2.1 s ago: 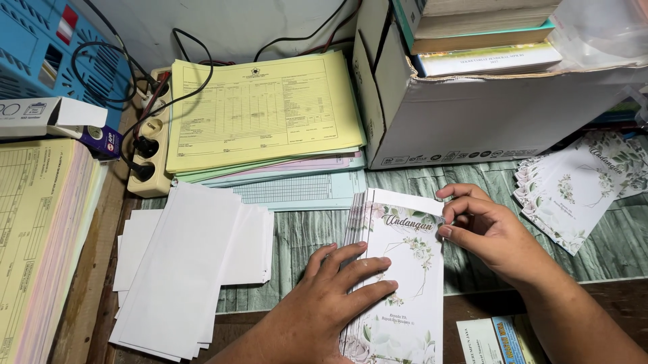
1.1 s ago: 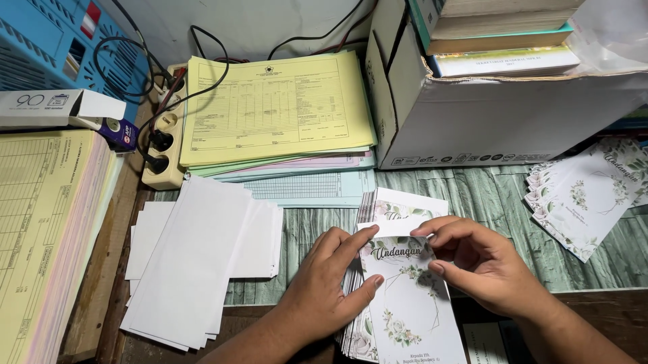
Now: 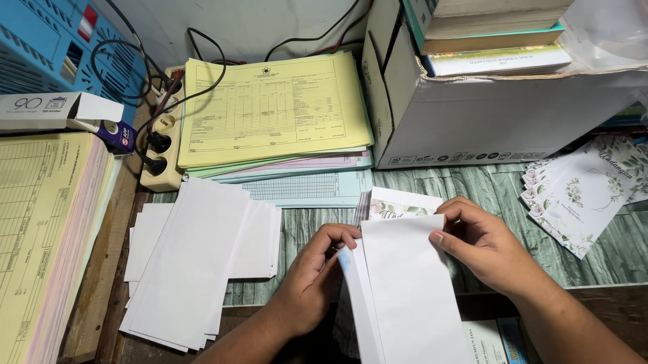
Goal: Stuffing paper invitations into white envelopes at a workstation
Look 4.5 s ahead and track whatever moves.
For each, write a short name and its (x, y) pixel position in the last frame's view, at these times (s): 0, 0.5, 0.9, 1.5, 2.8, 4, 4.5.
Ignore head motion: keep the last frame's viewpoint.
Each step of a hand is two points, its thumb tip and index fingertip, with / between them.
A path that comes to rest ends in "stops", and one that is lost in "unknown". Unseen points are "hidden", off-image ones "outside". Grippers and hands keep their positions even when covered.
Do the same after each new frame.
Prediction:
floral invitation card: (355, 308) (396, 303) (373, 300) (438, 306) (571, 205) (589, 205) (589, 205)
white envelope: (411, 295) (497, 222) (444, 269) (376, 273) (202, 252) (183, 268) (183, 268)
floral invitation card: (395, 211) (395, 211) (395, 211) (395, 211) (395, 211) (379, 307) (386, 309)
white envelope: hidden hidden hidden hidden (406, 192) (408, 196) (423, 195)
left hand: (343, 260)/(351, 250) (348, 249)/(345, 245) (340, 271)/(365, 247) (352, 257)/(353, 251) (168, 248)/(162, 221) (374, 286)/(367, 236) (360, 274)/(371, 238)
right hand: (436, 234)/(439, 230) (548, 180)/(575, 163) (490, 241)/(465, 203) (445, 267)/(438, 249) (557, 185)/(572, 202) (441, 207)/(434, 198) (445, 208)/(440, 208)

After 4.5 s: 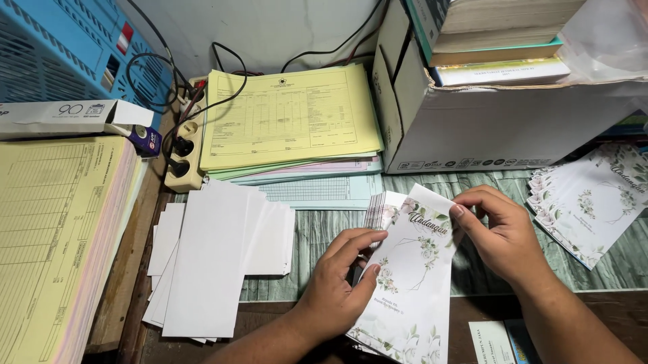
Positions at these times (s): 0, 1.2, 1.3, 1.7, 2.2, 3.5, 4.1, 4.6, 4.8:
floral invitation card: (405, 283) (385, 273) (382, 273) (373, 264) (359, 275) (439, 250) (585, 217) (572, 209) (572, 209)
white envelope: (433, 199) (422, 260) (421, 263) (413, 276) (506, 230) (372, 258) (264, 227) (211, 258) (197, 263)
left hand: (374, 268)/(385, 234) (410, 319)/(383, 224) (409, 314)/(383, 222) (391, 296)/(371, 216) (361, 250)/(362, 241) (338, 237)/(335, 255) (243, 223)/(248, 203) (208, 241)/(172, 204) (337, 279)/(346, 242)
right hand: (455, 209)/(450, 209) (438, 268)/(427, 244) (436, 268)/(426, 245) (444, 267)/(436, 248) (590, 214)/(604, 201) (453, 256)/(443, 253) (593, 202)/(609, 196) (489, 235)/(482, 217) (442, 239)/(440, 206)

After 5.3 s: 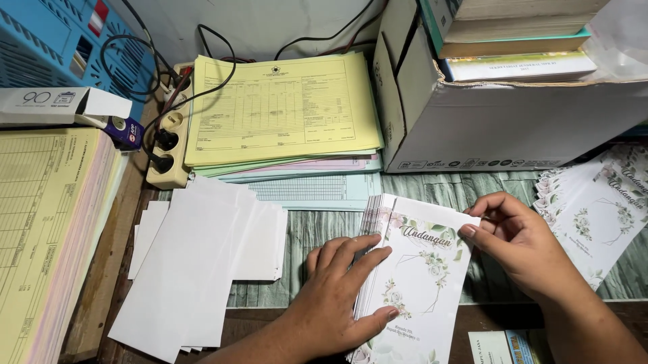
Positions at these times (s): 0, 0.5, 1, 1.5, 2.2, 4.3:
floral invitation card: (415, 293) (402, 318) (405, 317) (407, 330) (399, 294) (391, 284)
white envelope: (437, 210) (410, 234) (415, 233) (415, 251) (432, 209) (544, 244)
left hand: (393, 315)/(388, 251) (376, 280)/(380, 246) (377, 281)/(371, 233) (375, 286)/(369, 255) (374, 290)/(371, 240) (362, 268)/(378, 248)
right hand: (467, 231)/(475, 218) (448, 246)/(444, 231) (455, 251)/(445, 233) (448, 268)/(432, 249) (468, 230)/(465, 214) outside/(643, 202)

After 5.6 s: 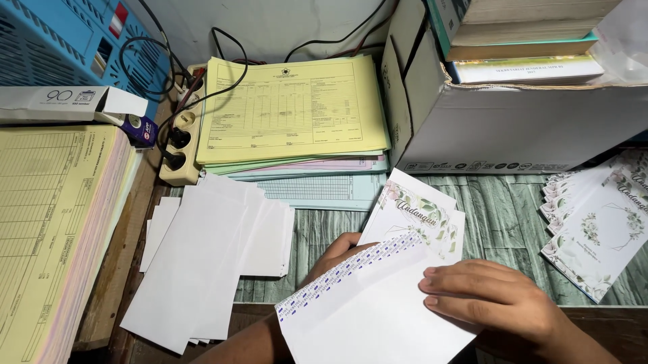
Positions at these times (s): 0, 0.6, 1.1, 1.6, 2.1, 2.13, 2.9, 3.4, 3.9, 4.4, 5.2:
floral invitation card: (413, 222) (413, 227) (429, 227) (433, 254) (416, 263) (417, 263) (413, 275) (420, 285) (620, 232) (617, 204) (620, 201)
white envelope: (375, 308) (389, 302) (396, 253) (338, 204) (201, 268) (201, 267) (189, 260) stops
floral invitation card: hidden hidden hidden hidden hidden hidden hidden (372, 264) (380, 270) (376, 267) (390, 273)
white envelope: hidden hidden hidden hidden hidden hidden (431, 188) (417, 188) (402, 186) (404, 182) (427, 193)
left hand: (368, 268)/(383, 256) (379, 299)/(394, 267) (375, 275)/(358, 308) (314, 235)/(312, 257) (193, 251)/(180, 227) (193, 251)/(175, 224) (379, 270)/(373, 210) (380, 263)/(374, 232) (362, 251)/(366, 245) (359, 248)/(363, 239) (361, 248)/(375, 246)
right hand: (439, 314)/(427, 303) (463, 302)/(481, 274) (501, 220)/(474, 204) (468, 235)/(463, 203) (468, 235)/(465, 205) (468, 236)/(465, 205) (457, 244)/(458, 207) (455, 247)/(468, 219) outside (549, 266)/(575, 193) (487, 249)/(473, 224)

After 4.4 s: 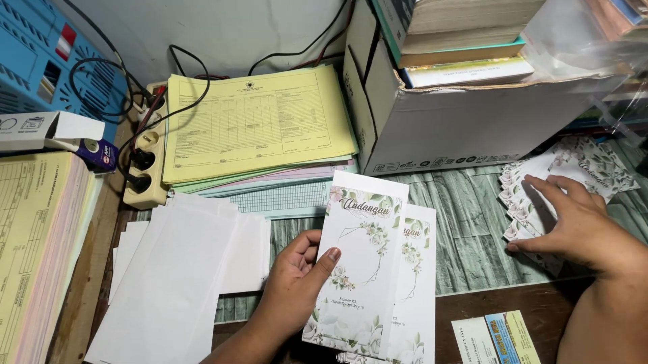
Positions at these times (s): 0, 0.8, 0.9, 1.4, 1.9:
floral invitation card: (354, 269) (367, 273) (367, 273) (363, 270) (371, 270)
white envelope: (373, 184) (395, 192) (398, 193) (427, 240) (474, 263)
left hand: (336, 252)/(340, 243) (337, 252)/(352, 248) (334, 249)/(351, 247) (330, 246)/(346, 246) (343, 264)/(360, 251)
right hand: (513, 249)/(528, 180) (454, 240)/(440, 217) (437, 236)/(428, 218) (463, 208)/(470, 200) (496, 212)/(480, 193)

